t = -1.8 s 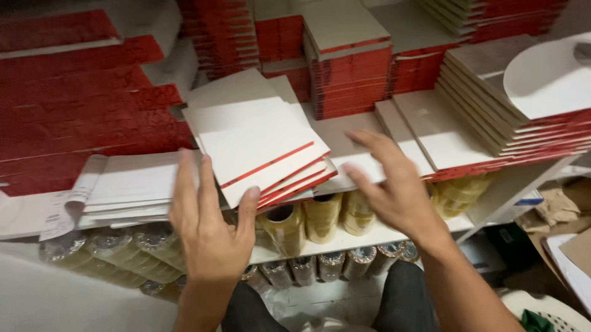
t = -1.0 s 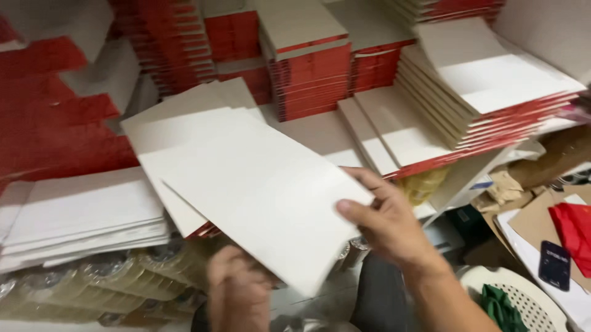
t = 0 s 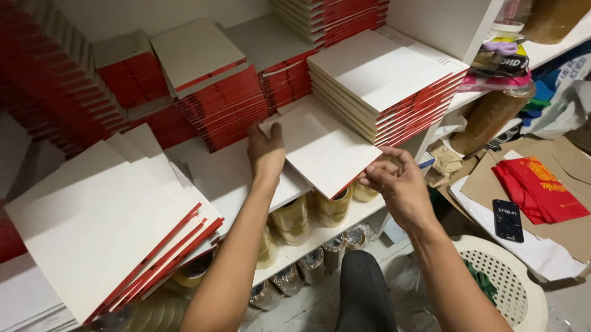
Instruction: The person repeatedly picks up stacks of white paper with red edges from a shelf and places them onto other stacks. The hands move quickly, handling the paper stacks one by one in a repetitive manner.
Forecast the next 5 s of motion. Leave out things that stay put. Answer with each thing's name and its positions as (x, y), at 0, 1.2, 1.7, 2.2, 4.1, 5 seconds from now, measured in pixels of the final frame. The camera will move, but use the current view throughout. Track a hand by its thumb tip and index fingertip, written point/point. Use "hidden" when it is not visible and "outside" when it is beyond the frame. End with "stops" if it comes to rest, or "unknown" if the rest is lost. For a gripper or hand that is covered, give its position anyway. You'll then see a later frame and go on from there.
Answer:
white paper pad with red edge: (321, 148) (304, 131) (300, 137) (278, 109) stops
white paper pad with red edge: (97, 226) (97, 226) (97, 226) (97, 226) (252, 241) (328, 161)
left hand: (277, 131)/(260, 125) (339, 184)/(292, 142) (339, 189)/(288, 154) (337, 189)/(284, 164) (237, 319)/(245, 303) (296, 169)/(289, 161)
right hand: (372, 174)/(383, 154) (363, 187)/(378, 152) (346, 199)/(362, 162) (350, 205)/(374, 161) (342, 226)/(338, 218) (382, 155)/(381, 151)

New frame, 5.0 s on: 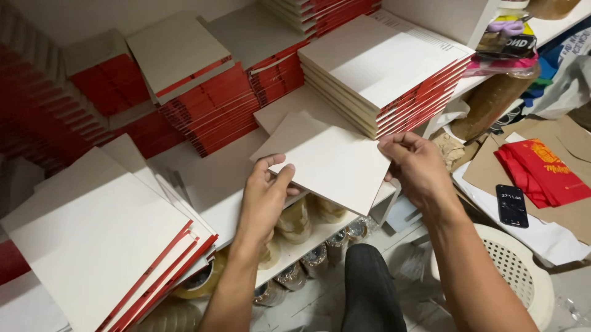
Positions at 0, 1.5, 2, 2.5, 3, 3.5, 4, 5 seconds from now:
white paper pad with red edge: (325, 161) (335, 171) (339, 171) (350, 157) (331, 138) (323, 129) (316, 123) (320, 131)
left hand: (292, 174)/(284, 164) (372, 144)/(397, 79) (371, 141)/(395, 85) (370, 147)/(374, 75) (368, 191)/(342, 159) (352, 175)/(333, 144) (344, 173)/(309, 145) (337, 184)/(307, 159)
right hand: (383, 152)/(382, 148) (376, 153)/(381, 144) (378, 150)/(381, 145) (391, 144)/(398, 141) (386, 164)/(399, 142) (384, 155)/(395, 140) (381, 148)/(397, 143) (372, 188)/(381, 149)

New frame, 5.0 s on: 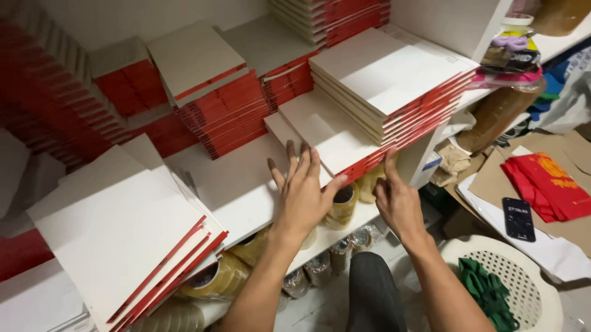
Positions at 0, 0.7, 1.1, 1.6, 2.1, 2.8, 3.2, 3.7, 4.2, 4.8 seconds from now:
white paper pad with red edge: (113, 229) (113, 229) (113, 229) (109, 225) (97, 229) (132, 268) (293, 221) (336, 146) (323, 135) (314, 132)
left hand: (345, 183)/(316, 158) (184, 290)/(179, 269) (159, 289)/(93, 274) (136, 303)/(84, 286) (116, 303)/(75, 293) outside (295, 274)/(294, 237) (296, 136)/(282, 133) (280, 127)/(274, 128) (311, 174)/(291, 165)
right hand: (379, 189)/(389, 151) (350, 203)/(363, 172) (320, 223)/(312, 202) (366, 183)/(397, 150) (318, 194)/(321, 180) (219, 240)/(221, 245) (371, 200)/(366, 197) (385, 177)/(388, 155) (369, 163)/(389, 145) (359, 186)/(389, 156)

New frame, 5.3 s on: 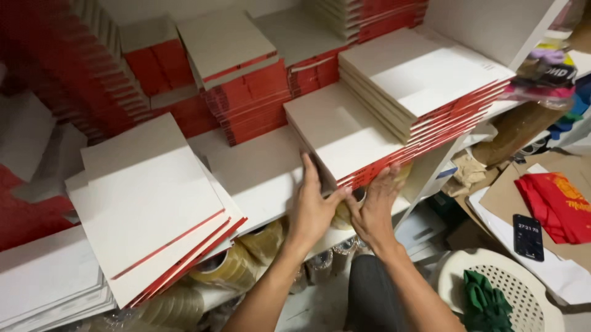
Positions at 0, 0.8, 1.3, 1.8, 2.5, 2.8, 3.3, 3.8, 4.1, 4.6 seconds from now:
white paper pad with red edge: (342, 131) (316, 102) stops
white paper pad with red edge: (151, 192) (151, 192) (151, 192) (151, 192) (161, 228) (190, 226) (314, 166) (348, 137) (349, 131) (346, 125)
left hand: (351, 194)/(302, 159) (356, 195)/(305, 151) (358, 195)/(312, 153) (350, 272)/(331, 241) outside/(99, 298) outside (284, 176)/(274, 163) (299, 121)/(282, 111) (368, 166)/(349, 143) (365, 182)/(378, 153)
right hand: (348, 197)/(387, 167) (468, 133)/(512, 120) (511, 97)/(547, 90) (495, 94)/(522, 84) (261, 259)/(263, 215) (269, 246)/(265, 226) (385, 173)/(373, 156) (409, 165)/(412, 148) (405, 166)/(411, 150) (412, 144)/(423, 135)

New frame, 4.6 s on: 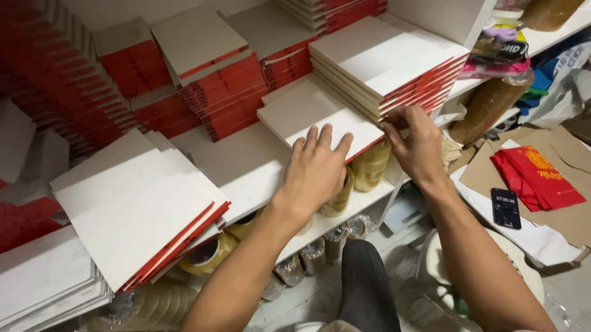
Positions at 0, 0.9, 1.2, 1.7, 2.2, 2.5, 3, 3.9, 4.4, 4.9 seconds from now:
white paper pad with red edge: (319, 118) (314, 115) (313, 114) (314, 113) (314, 110) (316, 113) (327, 124) (343, 156) (348, 149) (347, 131)
left hand: (340, 169)/(349, 141) (339, 156)/(350, 138) (343, 155)/(356, 139) (346, 147)/(356, 136) (357, 137)/(362, 129) (357, 135)/(362, 129) (329, 168)/(358, 157) (349, 202)/(371, 192) (341, 187)/(377, 180) (334, 172)/(374, 157)
right hand: (381, 131)/(389, 122) (382, 121)/(356, 118) (382, 128)/(364, 109) (385, 120)/(366, 106) (384, 117)/(366, 104) (385, 118)/(366, 104) (380, 120)/(366, 106) (384, 114)/(368, 105) (383, 114)/(368, 105) (382, 124)/(368, 107)

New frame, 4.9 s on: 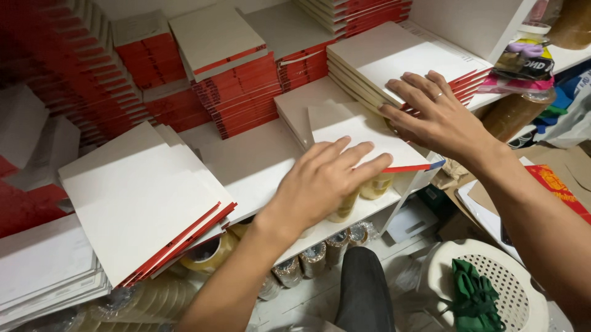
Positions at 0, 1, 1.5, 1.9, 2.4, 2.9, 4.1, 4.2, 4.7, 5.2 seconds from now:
white paper pad with red edge: (362, 136) (363, 128) (345, 118) (341, 113) (334, 106) (336, 108) (338, 104) (338, 103) (337, 103) (345, 119)
left hand: (346, 177)/(389, 165) (401, 170)/(404, 154) (392, 153)/(387, 137) (385, 158)/(383, 135) (376, 156)/(371, 119) (386, 147)/(353, 119) (391, 159)/(378, 127) (388, 165)/(381, 131) (394, 161)/(381, 131) (353, 110)/(345, 95)
right hand: (398, 131)/(386, 112) (395, 130)/(386, 98) (394, 130)/(385, 91) (394, 130)/(383, 93) (397, 126)/(388, 89) (430, 110)/(433, 73) (381, 159)/(402, 129) (381, 159)/(401, 130) (390, 156)/(400, 132) (397, 141)/(402, 134)

